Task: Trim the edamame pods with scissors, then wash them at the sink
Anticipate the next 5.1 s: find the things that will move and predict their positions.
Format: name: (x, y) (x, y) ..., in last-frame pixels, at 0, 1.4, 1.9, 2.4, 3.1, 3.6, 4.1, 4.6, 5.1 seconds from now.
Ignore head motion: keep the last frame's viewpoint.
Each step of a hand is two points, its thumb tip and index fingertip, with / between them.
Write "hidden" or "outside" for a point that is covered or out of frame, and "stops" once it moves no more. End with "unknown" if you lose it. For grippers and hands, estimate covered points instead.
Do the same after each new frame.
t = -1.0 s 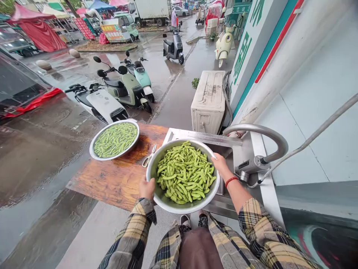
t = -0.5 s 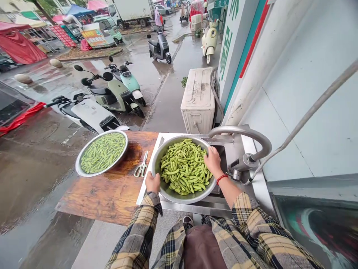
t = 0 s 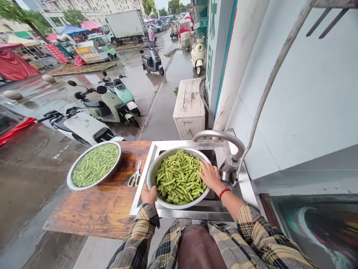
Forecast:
right hand: (199, 172)/(200, 163) (196, 164)/(195, 158) (186, 158)/(189, 153) (192, 159)/(194, 153) (184, 159)/(188, 154) (189, 163)/(193, 158) (172, 159)/(172, 154) (170, 165)/(169, 160) (176, 168)/(176, 160)

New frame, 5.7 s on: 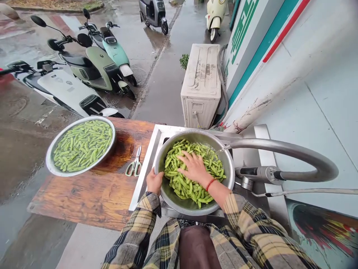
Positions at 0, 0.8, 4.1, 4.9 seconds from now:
left hand: (164, 172)/(162, 166) (163, 173)/(163, 168) (163, 177)/(160, 169) (169, 179)/(165, 174)
right hand: (180, 169)/(180, 155) (193, 158)/(191, 152) (202, 163)/(196, 161) (208, 171)/(204, 159)

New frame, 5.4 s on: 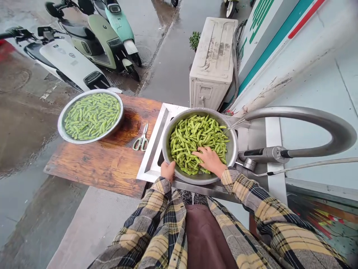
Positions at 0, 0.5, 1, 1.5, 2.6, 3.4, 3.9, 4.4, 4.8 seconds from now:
right hand: (200, 163)/(193, 153) (183, 169)/(179, 156) (185, 155)/(187, 141) (188, 147)/(190, 136) (183, 159)/(182, 150) (194, 133)/(198, 126) (193, 140)/(195, 135) (181, 156)/(178, 146) (178, 139)/(180, 131)

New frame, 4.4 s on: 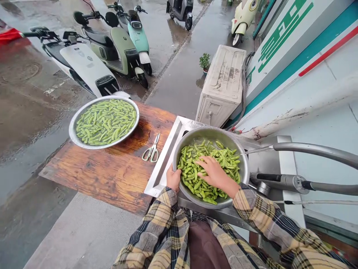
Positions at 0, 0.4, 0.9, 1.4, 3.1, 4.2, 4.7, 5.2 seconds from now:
metal basin of edamame pods: (210, 167) (210, 166) (210, 168) (210, 166) (210, 161) (203, 162) (195, 168) (170, 173)
left hand: (181, 171)/(180, 161) (181, 171)/(181, 161) (181, 173)/(181, 161) (182, 171)/(181, 160) (182, 170)/(179, 164) (173, 156)/(169, 157) unknown
right hand: (196, 173)/(192, 161) (191, 154)/(193, 145) (190, 158)/(187, 152) (187, 166)/(189, 155) (202, 160)/(197, 150) (232, 178)/(231, 177) (229, 182)/(228, 183) (211, 185)/(212, 186)

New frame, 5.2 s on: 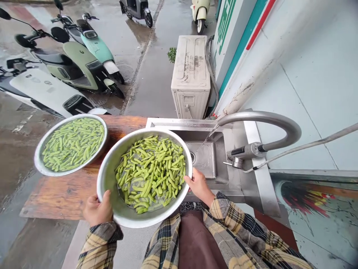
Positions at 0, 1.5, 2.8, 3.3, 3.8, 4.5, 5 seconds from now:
metal basin of edamame pods: (145, 176) (147, 170) (144, 172) (145, 171) (149, 171) (153, 175) (152, 175)
left hand: (110, 189)/(105, 195) (105, 188)/(102, 192) (110, 182)/(106, 184) (108, 182)/(106, 182) (109, 184)/(107, 183) (108, 186)/(107, 181) (108, 186)/(108, 179)
right hand: (185, 176)/(187, 176) (226, 162)/(227, 163) (215, 158)/(212, 152) (225, 156)/(219, 152) (195, 157)/(189, 151) (139, 191)/(131, 177) (152, 164)/(145, 153)

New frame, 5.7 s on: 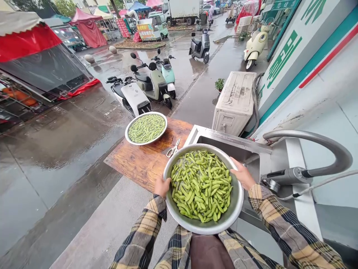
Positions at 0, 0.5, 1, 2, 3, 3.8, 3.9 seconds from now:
metal basin of edamame pods: (203, 188) (226, 211) (240, 220) (234, 215) (237, 219) stops
left hand: (170, 178)/(169, 174) (185, 199)/(184, 196) (194, 215)/(184, 199) stops
right hand: (232, 169)/(231, 157) (259, 189)/(256, 174) (258, 189)/(248, 177) (222, 185)/(222, 184) (223, 191)/(221, 182) (202, 229)/(198, 212) (198, 213)/(199, 202)

